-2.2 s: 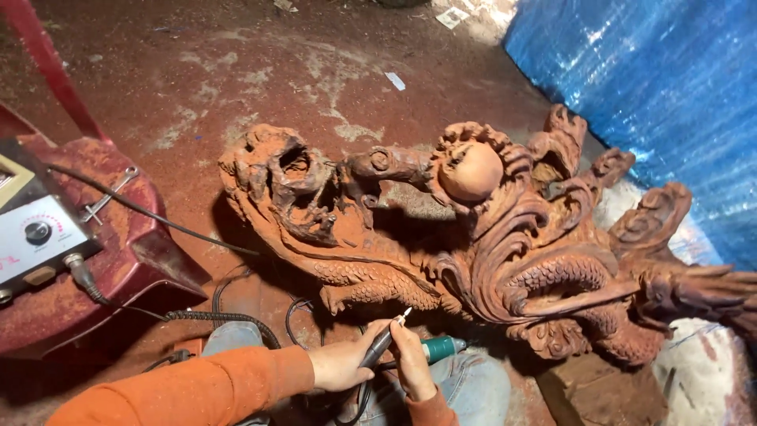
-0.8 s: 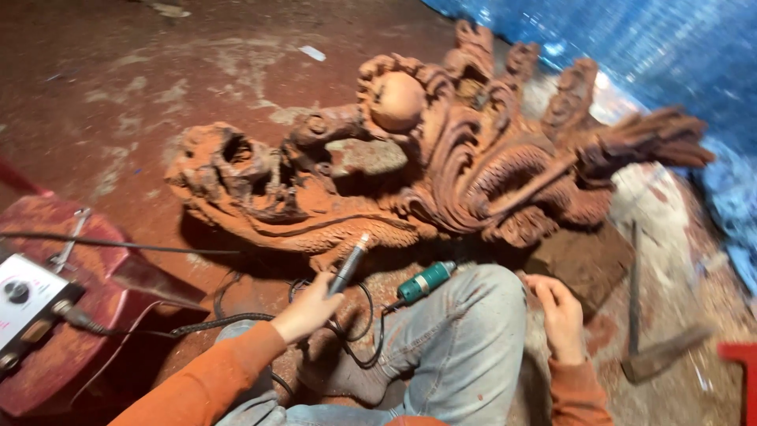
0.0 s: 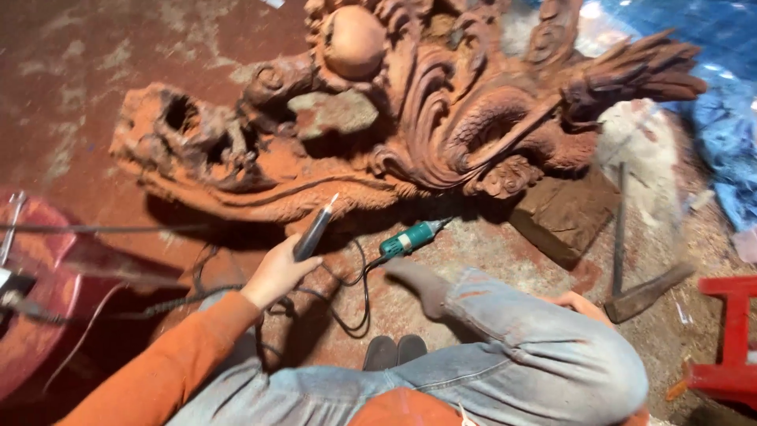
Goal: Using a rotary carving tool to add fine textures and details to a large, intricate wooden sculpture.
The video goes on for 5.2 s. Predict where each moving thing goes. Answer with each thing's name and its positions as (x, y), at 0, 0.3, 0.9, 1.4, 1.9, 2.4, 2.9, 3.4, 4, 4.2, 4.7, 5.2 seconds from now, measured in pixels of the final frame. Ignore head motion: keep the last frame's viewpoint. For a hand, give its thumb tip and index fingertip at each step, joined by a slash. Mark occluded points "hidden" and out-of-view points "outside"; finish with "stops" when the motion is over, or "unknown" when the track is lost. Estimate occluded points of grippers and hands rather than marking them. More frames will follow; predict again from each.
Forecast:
black pen-style rotary carving tool: (312, 234) (324, 231) (299, 248) (300, 249) (295, 261) (319, 285) (297, 296) (301, 304) (276, 278) (266, 263) (271, 261) (274, 259)
left hand: (322, 258)/(310, 251) (328, 260)/(319, 251) (304, 270)/(295, 261) (306, 280)/(292, 271) (301, 289)/(292, 282) (324, 310)/(325, 293) (311, 316)/(299, 311) (307, 308)/(304, 306) (275, 288)/(267, 277) (263, 273)/(264, 251) (270, 271)/(272, 247) (269, 269)/(269, 244)
right hand: (504, 278)/(498, 262) (489, 274)/(482, 260) (467, 243)/(461, 235) (556, 256)/(550, 253) (566, 260)/(556, 259) (503, 288)/(485, 290) (317, 303)/(311, 308) (310, 288)/(314, 302) (284, 261)/(287, 274) (273, 243)/(275, 255) (280, 243)/(281, 253) (283, 241)/(288, 252)

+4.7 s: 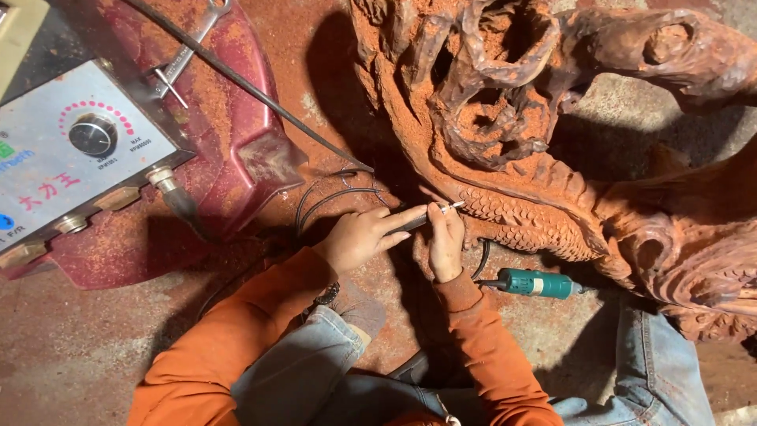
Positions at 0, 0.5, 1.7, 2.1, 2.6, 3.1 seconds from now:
black pen-style rotary carving tool: (409, 221) (412, 219) (320, 188) (292, 147) (283, 106) (461, 234)
dark red plastic chair: (160, 148) (160, 148) (41, 134) (82, 69) (106, 15) (106, 17)
left hand: (403, 234)/(422, 208) (403, 232)/(422, 204) (181, 209)/(123, 171) (188, 163)/(116, 142) (146, 102)/(59, 69) (277, 255)/(278, 268)
right hand: (431, 206)/(424, 219) (433, 203)/(428, 218) (287, 158)/(316, 163) (261, 111)/(285, 115) (246, 77)/(262, 39) (445, 213)/(466, 216)

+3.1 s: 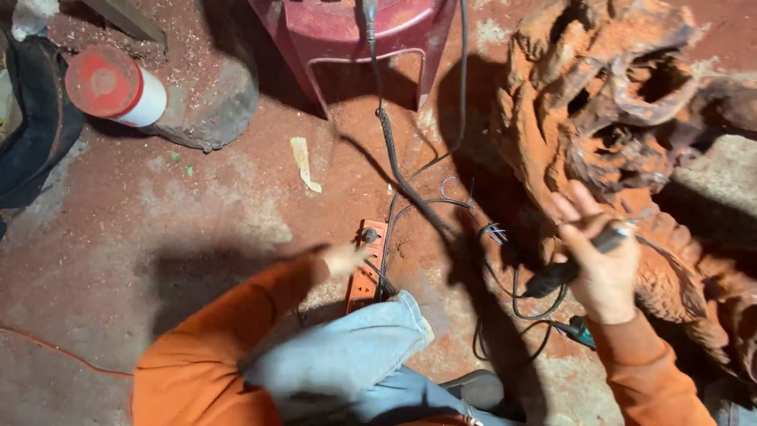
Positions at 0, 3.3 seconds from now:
black pen-style rotary carving tool: (580, 258) (571, 371)
right hand: (567, 236)/(589, 242) (589, 328)/(577, 327)

